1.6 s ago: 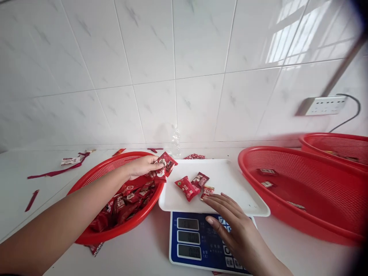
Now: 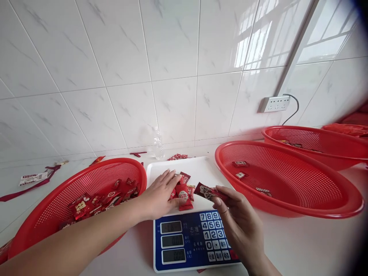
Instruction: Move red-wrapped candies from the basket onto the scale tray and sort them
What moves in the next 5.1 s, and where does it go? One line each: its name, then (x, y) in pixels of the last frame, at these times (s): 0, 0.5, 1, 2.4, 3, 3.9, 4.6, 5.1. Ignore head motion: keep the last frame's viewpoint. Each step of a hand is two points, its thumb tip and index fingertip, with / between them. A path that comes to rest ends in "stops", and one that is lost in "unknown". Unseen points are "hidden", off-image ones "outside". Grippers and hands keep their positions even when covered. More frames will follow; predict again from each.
dark brown candy packet: (207, 192) (209, 192) (218, 191) (208, 197) (208, 197) (196, 183) (180, 176) (179, 179)
bunch of dark red candies: hidden hidden hidden hidden (110, 182) (166, 244) stops
left hand: (189, 199)/(183, 176) (196, 200)/(187, 173) (179, 202)/(171, 167) (114, 176)/(109, 180) (119, 179)/(112, 190) (175, 253)/(179, 247) (176, 262)/(184, 251) (176, 260)/(183, 250)
right hand: (215, 199)/(214, 188) (217, 198)/(215, 188) (225, 198)/(226, 189) (210, 207)/(217, 198) (211, 206)/(216, 198) (202, 187)/(201, 182) (188, 175)/(178, 178) (169, 178)/(168, 182)

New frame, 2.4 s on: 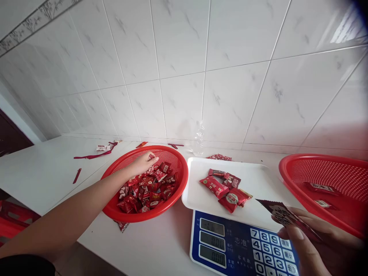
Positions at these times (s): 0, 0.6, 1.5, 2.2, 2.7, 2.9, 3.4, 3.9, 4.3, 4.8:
dark brown candy packet: (280, 213) (284, 213) (257, 191) (231, 177) (230, 180) (230, 181) (235, 180) (241, 184) (247, 185) (247, 185)
bunch of dark red candies: hidden (163, 164) (212, 239) (214, 244) stops
left hand: (160, 159)/(156, 162) (171, 163)/(164, 171) (227, 253)/(225, 249) (228, 263)/(230, 255) (228, 260)/(227, 253) (229, 262)/(229, 255) (229, 262)/(229, 255) (229, 260)/(230, 251) (228, 260)/(230, 249) (230, 264)/(231, 252)
right hand: (282, 227)/(292, 220) (285, 225)/(294, 219) (266, 198)/(264, 192) (242, 179)/(226, 178) (216, 175)/(213, 179) (228, 173)/(223, 175) (240, 187)/(235, 182) (240, 193)/(236, 188) (242, 203)/(239, 199) (242, 202)/(234, 185)

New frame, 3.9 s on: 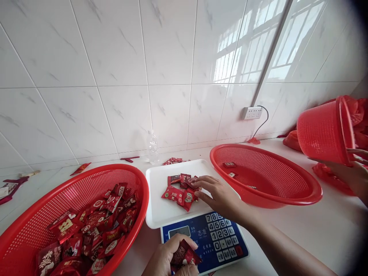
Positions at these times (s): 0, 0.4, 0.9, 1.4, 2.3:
right hand: (194, 191)/(191, 187) (197, 199)/(195, 196) (197, 198)/(188, 186) (195, 201)/(188, 195) (201, 194)/(196, 187)

